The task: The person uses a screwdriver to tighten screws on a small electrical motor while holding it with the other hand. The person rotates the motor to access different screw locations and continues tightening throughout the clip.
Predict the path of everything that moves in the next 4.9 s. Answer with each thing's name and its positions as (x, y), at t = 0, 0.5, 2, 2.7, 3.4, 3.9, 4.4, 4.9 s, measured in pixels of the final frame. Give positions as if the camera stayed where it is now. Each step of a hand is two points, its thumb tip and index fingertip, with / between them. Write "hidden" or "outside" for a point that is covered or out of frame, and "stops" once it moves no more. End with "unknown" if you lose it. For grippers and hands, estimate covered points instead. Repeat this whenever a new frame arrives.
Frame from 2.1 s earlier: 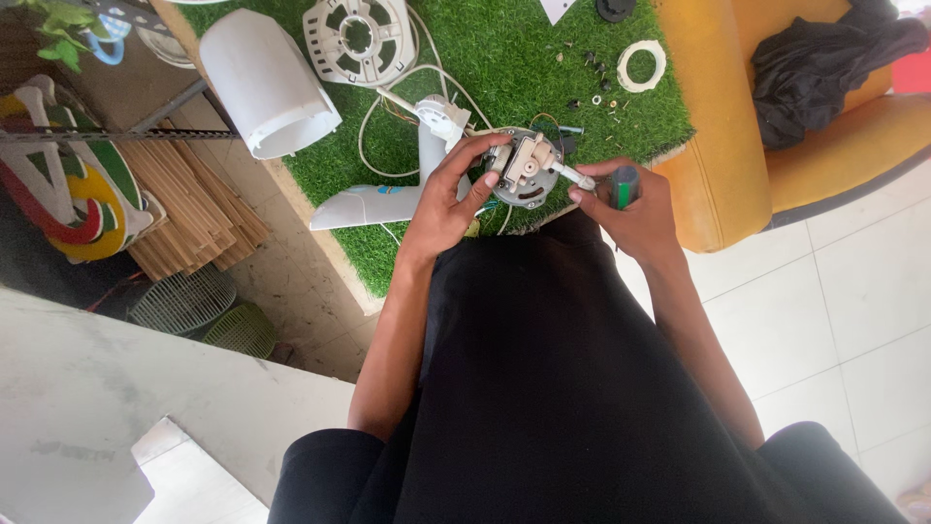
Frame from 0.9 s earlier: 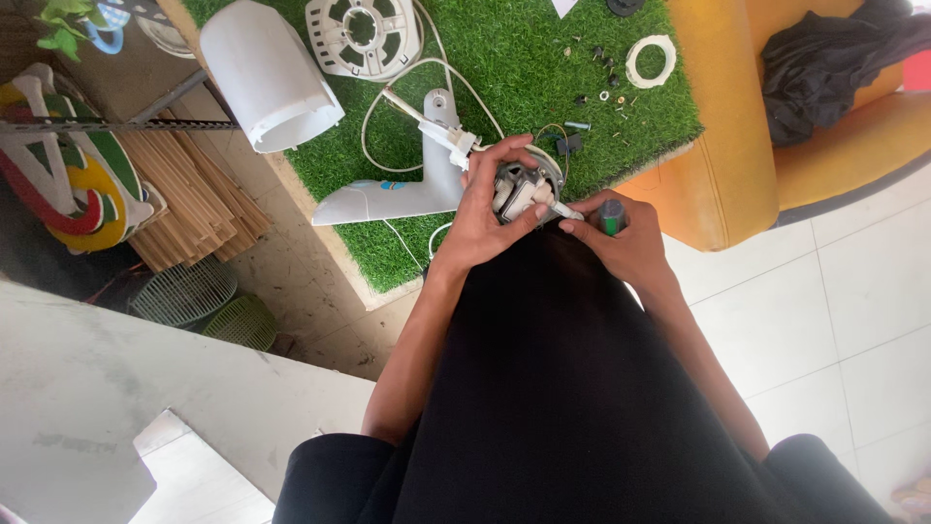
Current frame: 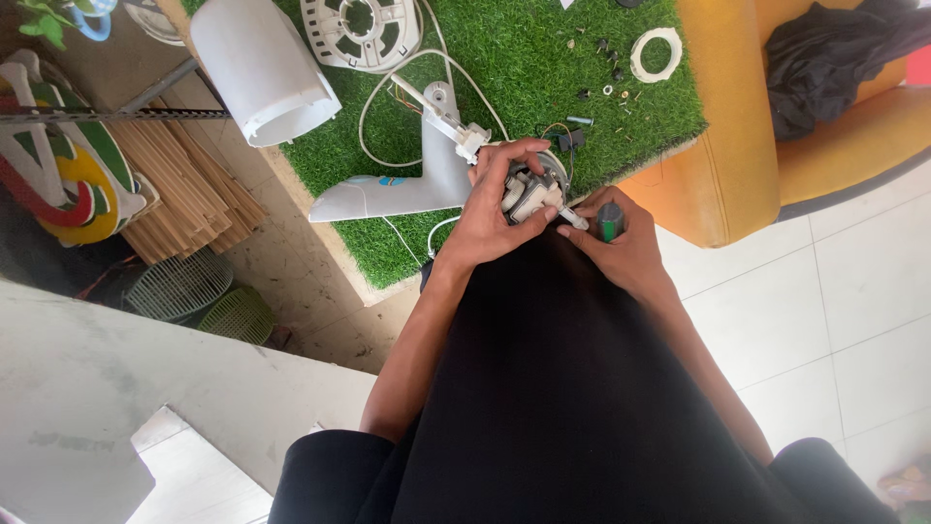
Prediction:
left hand: (552, 214)/(544, 145) (554, 216)/(545, 151) (557, 211)/(534, 169) (557, 206)/(534, 166) (558, 208)/(535, 166) (564, 211)/(533, 180) stops

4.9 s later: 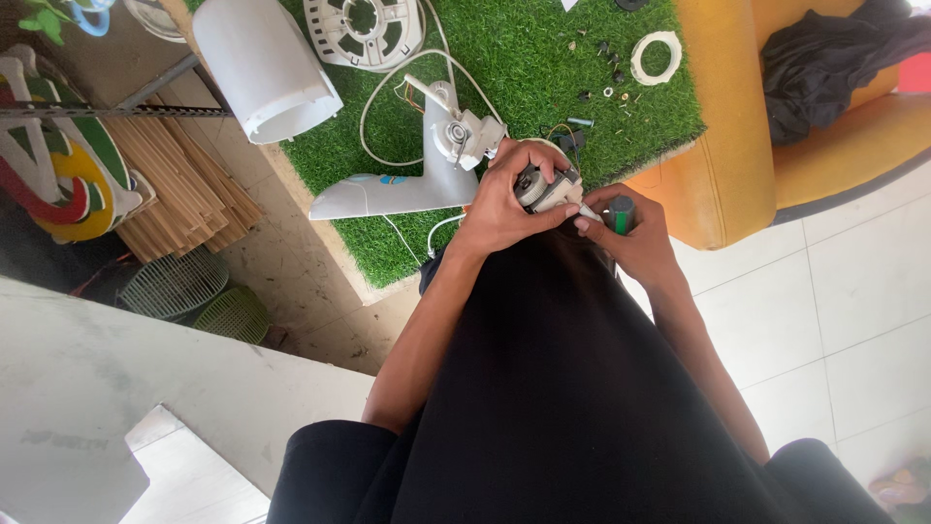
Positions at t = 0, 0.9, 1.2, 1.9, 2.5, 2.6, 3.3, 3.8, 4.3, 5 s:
small metal fan motor: (548, 185) (552, 188) (556, 191) (553, 189) (546, 189) (548, 189) (550, 183) (560, 195) (574, 207) (532, 180)
green-handled screwdriver: (621, 220) (621, 220) (620, 219) (617, 216) (608, 219) (609, 218) (615, 214) (627, 219) (634, 226) (659, 216)
left hand: (573, 210)/(548, 178) (574, 216)/(551, 172) (579, 223)/(559, 178) (571, 215)/(558, 175) (565, 209)/(547, 170) (569, 207)/(549, 167) (570, 208)/(556, 154) (568, 245)/(570, 153) (582, 250)/(560, 190) (533, 210)/(535, 155)
right hand: (578, 223)/(585, 206) (582, 220)/(584, 213) (577, 220)/(593, 211) (575, 218)/(589, 211) (567, 223)/(578, 214) (570, 221)/(582, 215) (572, 216)/(588, 207) (586, 224)/(596, 212) (595, 231)/(604, 218) (629, 190)/(615, 197)

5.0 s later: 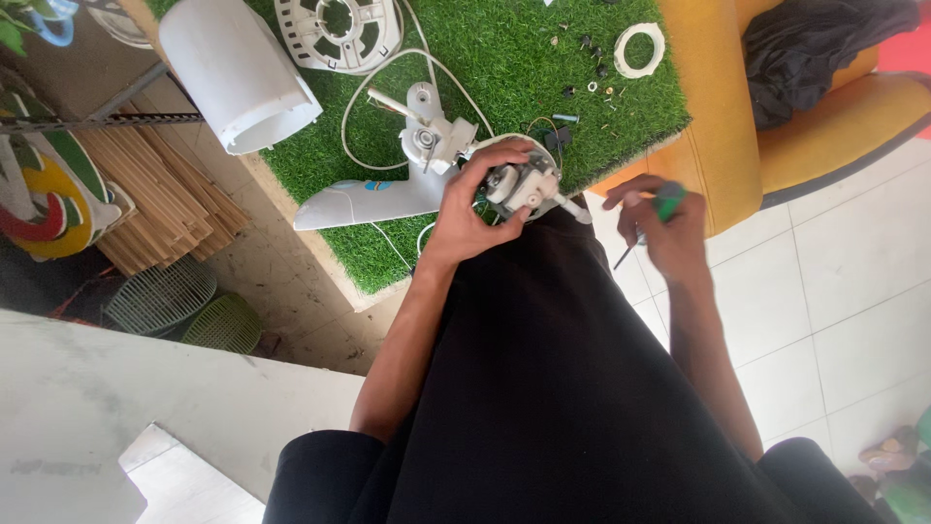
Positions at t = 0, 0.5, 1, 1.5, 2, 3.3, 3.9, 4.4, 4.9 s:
small metal fan motor: (524, 183) (508, 203) (527, 206) (527, 205) (528, 206) (531, 207) (528, 205) (516, 210) (500, 219)
green-handled screwdriver: (656, 214) (630, 222) (635, 246) (638, 249) (634, 249) (629, 233) (617, 231) (587, 252) (574, 236)
left hand: (527, 213)/(526, 159) (523, 232)/(517, 177) (547, 233)/(519, 190) (546, 231)/(517, 188) (547, 231)/(519, 189) (551, 233)/(523, 188) (550, 233)/(540, 175) (536, 227)/(536, 190) (516, 238)/(520, 206)
right hand: (624, 189)/(611, 196) (639, 218)/(633, 211) (626, 240)/(622, 231) (627, 245)/(627, 231) (624, 245)/(623, 230) (605, 239)/(615, 212) (606, 247)/(639, 231) (578, 285)/(596, 245) (630, 256)/(587, 239)

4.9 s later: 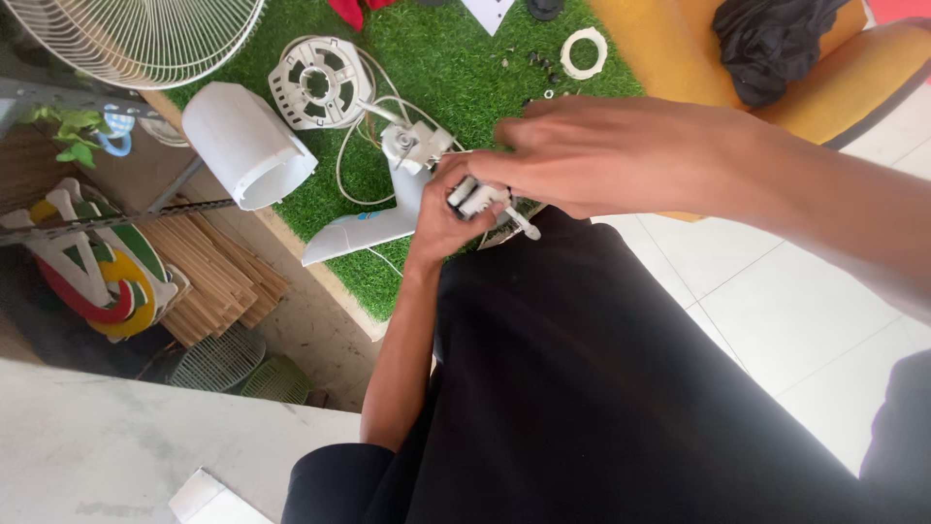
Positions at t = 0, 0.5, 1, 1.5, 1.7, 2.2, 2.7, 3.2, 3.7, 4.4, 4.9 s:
small metal fan motor: (479, 195) (462, 187) (506, 189) (505, 178) (492, 140) (493, 135) (498, 126) (508, 119) (505, 117) (499, 122) (505, 127)
green-handled screwdriver: (522, 175) (508, 165) (616, 162) (550, 114) (532, 69) (537, 71) (562, 191) (553, 204) (551, 197) (537, 201) (533, 210)
left hand: (498, 209)/(495, 179) (473, 190)/(464, 160) (537, 226)/(510, 165) (537, 221)/(526, 171) (525, 177)/(510, 132) (525, 168)/(492, 113) (518, 167)/(489, 108) (538, 169)/(495, 100) (532, 162)/(493, 102) (508, 94)/(509, 77) (508, 105)/(514, 85)
right hand: (580, 181)/(535, 174) (517, 177)/(526, 155) (600, 190)/(599, 167) (520, 157)/(537, 144) (500, 118)/(525, 104) (507, 112)/(530, 98) (566, 209)/(556, 205) (562, 214)/(543, 215) (562, 199)/(534, 211) (551, 205)/(523, 217) (533, 222)/(520, 221)

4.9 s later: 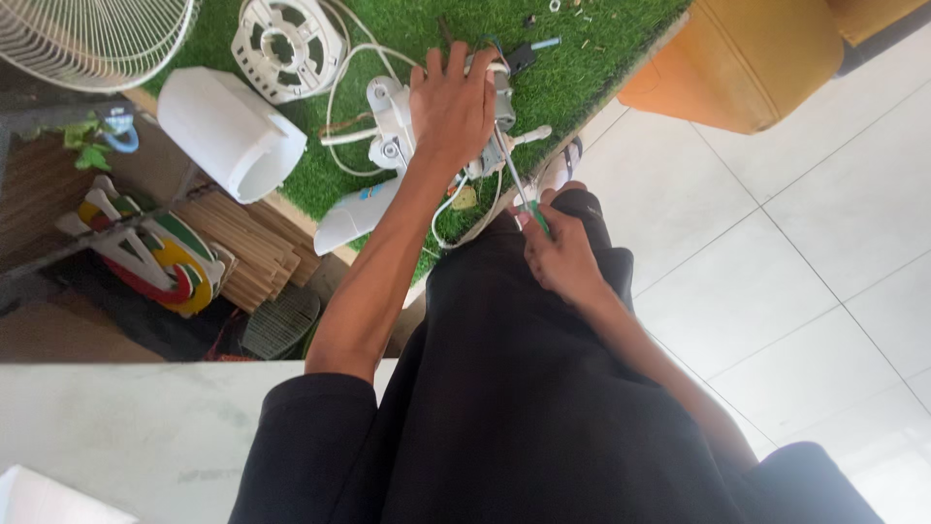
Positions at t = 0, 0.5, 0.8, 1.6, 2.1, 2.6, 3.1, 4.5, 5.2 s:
right hand: (522, 214)/(514, 211) (536, 232)/(529, 208) (533, 234)/(536, 195) (540, 221)/(529, 212) (527, 221)/(536, 206) (546, 223)/(526, 202) (540, 223)/(529, 206) (535, 230)/(530, 210) (544, 242)/(533, 204)

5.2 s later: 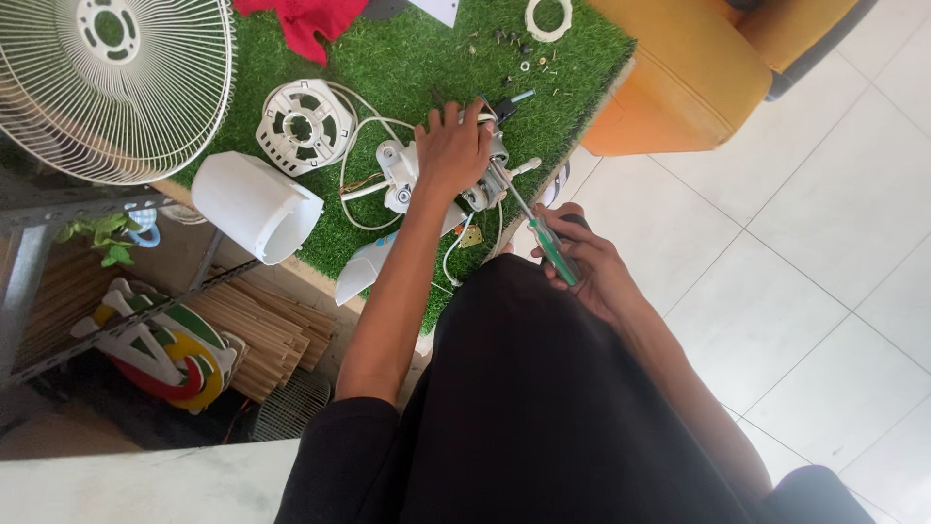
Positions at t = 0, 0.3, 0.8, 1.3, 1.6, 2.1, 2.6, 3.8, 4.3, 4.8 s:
left hand: (486, 124)/(477, 98) (497, 158)/(486, 95) (495, 160)/(486, 96) (495, 160)/(487, 98) (495, 159)/(487, 99) (494, 160)/(488, 100) (494, 159)/(488, 99) (495, 158)/(486, 98) (493, 158)/(495, 114) (492, 165)/(503, 161)
right hand: (561, 247)/(543, 217) (557, 248)/(559, 221) (558, 239)/(553, 226) (552, 242)/(544, 238) (560, 249)/(548, 233) (558, 245)/(542, 230) (559, 243)/(540, 222) (557, 240)/(546, 223) (559, 247)/(540, 231) (549, 250)/(539, 240)

